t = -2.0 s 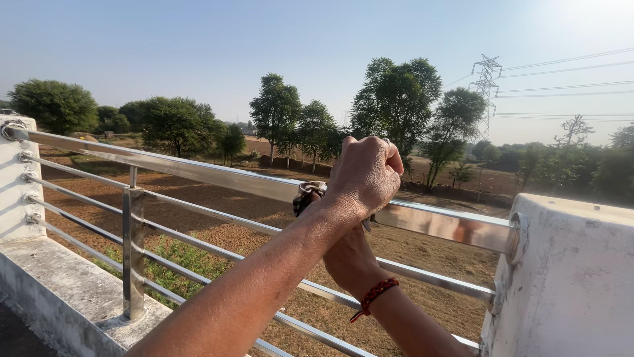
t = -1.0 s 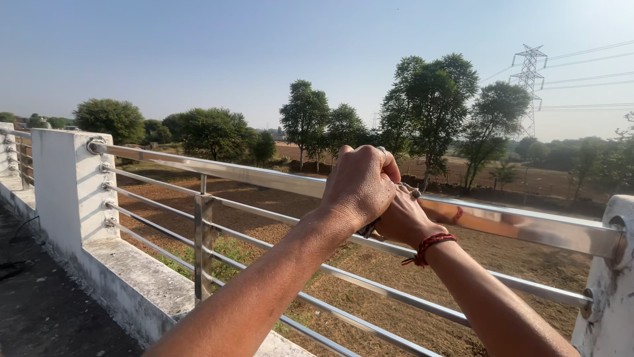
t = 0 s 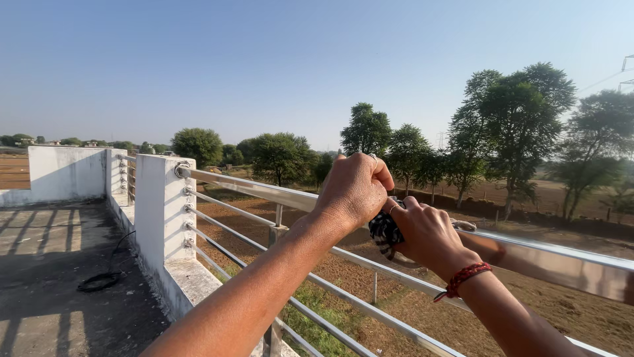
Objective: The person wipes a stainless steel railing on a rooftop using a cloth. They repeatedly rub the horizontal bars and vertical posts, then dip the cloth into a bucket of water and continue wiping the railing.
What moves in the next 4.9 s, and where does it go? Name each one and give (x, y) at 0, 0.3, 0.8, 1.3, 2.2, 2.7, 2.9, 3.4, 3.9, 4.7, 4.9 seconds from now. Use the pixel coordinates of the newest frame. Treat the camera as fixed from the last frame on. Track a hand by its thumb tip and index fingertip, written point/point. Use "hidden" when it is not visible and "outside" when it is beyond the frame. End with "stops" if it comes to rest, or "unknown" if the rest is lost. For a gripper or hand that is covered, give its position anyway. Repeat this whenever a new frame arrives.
black and white checkered cloth: (388, 228) (330, 219) (267, 185) (316, 213) (298, 202) (290, 196) (298, 194) (317, 235) (391, 254) (437, 214) (358, 196)
left hand: (375, 183)/(387, 191) (343, 173)/(351, 178) (321, 168)/(331, 171) (313, 175)/(321, 180) (325, 175)/(334, 179) (284, 181)/(294, 186) (290, 188)/(297, 190) (329, 192)/(339, 197) (376, 206)/(387, 213) (436, 204)/(412, 193) (423, 203)/(406, 177)
right hand: (394, 242)/(385, 199) (327, 204)/(331, 195) (263, 204)/(264, 194) (327, 222)/(321, 202) (290, 209)/(290, 201) (244, 203)/(244, 196) (249, 201)/(248, 195) (329, 231)/(324, 219) (387, 273)/(395, 249) (448, 228)/(424, 207) (412, 200)/(391, 184)

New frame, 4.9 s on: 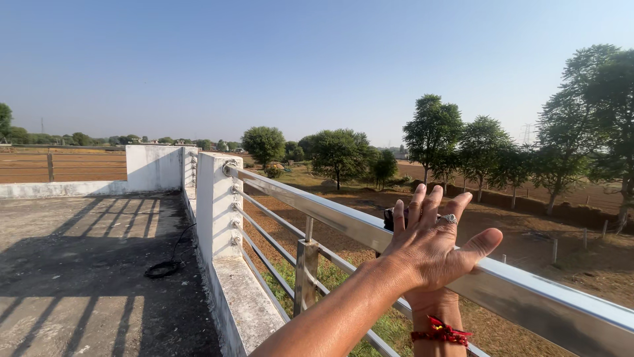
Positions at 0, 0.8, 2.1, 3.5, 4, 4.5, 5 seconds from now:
black and white checkered cloth: (393, 218) (351, 197) (480, 285) (324, 207) outside outside (478, 288)
left hand: (497, 241)/(468, 192) (450, 219)/(430, 187) (428, 217)/(398, 279) (410, 146)/(380, 206) outside/(578, 320) unknown
right hand: (477, 232)/(444, 203) (403, 187)/(376, 177) (452, 310)/(476, 267) (350, 234)/(355, 209) outside outside (533, 347)/(535, 276)

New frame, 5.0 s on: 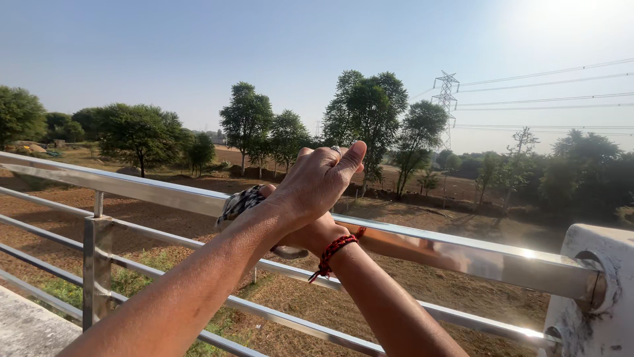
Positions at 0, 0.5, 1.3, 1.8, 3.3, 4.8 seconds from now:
black and white checkered cloth: (243, 204) (491, 239) (271, 195) (172, 187) (316, 269) (90, 204)
left hand: (355, 145)/(352, 180) (469, 183)/(455, 220) (358, 162)/(352, 164) (309, 144)/(300, 160) (300, 198)/(286, 226) (127, 181)/(129, 196)
right hand: (271, 230)/(273, 191) (487, 272)/(474, 205) (294, 220)/(300, 188) (185, 206)/(188, 163) (323, 287)/(322, 238) (98, 199)/(108, 194)

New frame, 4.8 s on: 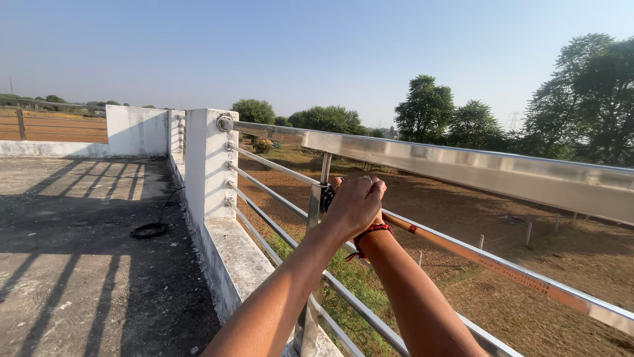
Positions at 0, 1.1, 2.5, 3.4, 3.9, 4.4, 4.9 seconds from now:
black and white checkered cloth: (327, 196) (558, 293) outside hidden outside hidden outside
left hand: (381, 181)/(378, 197) outside outside unknown
right hand: (334, 192)/(341, 189) outside outside unknown

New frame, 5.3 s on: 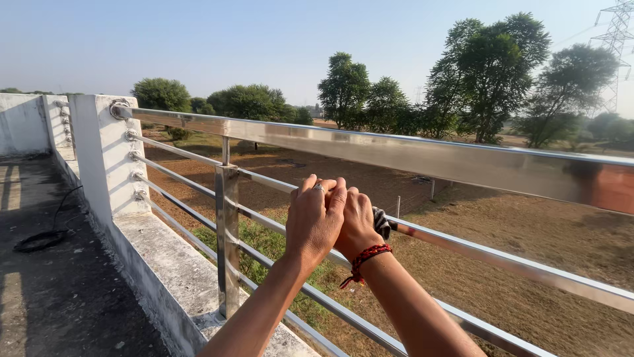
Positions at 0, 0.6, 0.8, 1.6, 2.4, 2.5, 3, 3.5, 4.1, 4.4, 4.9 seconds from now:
black and white checkered cloth: (380, 222) (295, 188) (318, 194) (441, 229) outside outside (441, 315) (377, 291) outside outside (373, 338)
left hand: (343, 186)/(336, 187) (350, 181)/(342, 174) (392, 197)/(374, 184) (609, 299)/(556, 230) outside outside (557, 303)/(537, 295) (481, 274)/(477, 270) outside outside (423, 259)/(426, 263)
right hand: (319, 214)/(327, 202) (324, 190)/(323, 186) (350, 199)/(349, 190) (484, 263)/(472, 222) outside outside (485, 301)/(493, 284) (397, 279)/(398, 239) outside outside (401, 284)/(411, 267)

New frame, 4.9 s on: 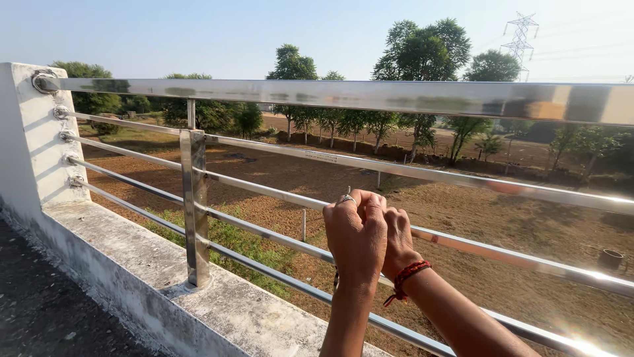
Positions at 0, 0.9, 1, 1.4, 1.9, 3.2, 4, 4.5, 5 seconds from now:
black and white checkered cloth: (337, 278) (291, 216) (312, 230) (403, 252) (564, 253) (573, 352) outside (351, 271) (364, 287)
left hand: (375, 197)/(377, 202) (330, 188)/(340, 189) (358, 194)/(369, 198) (503, 216)/(502, 214) (504, 237)/(487, 254) (510, 270)/(546, 297) (581, 314)/(564, 323) (405, 244)/(404, 244) (427, 268)/(422, 264)
right hand: (358, 232)/(366, 219) (325, 195)/(314, 204) (347, 205)/(339, 209) (453, 259)/(448, 243) (572, 245)/(563, 207) outside/(559, 289) outside/(565, 338) (395, 245)/(381, 249) (408, 252)/(391, 259)

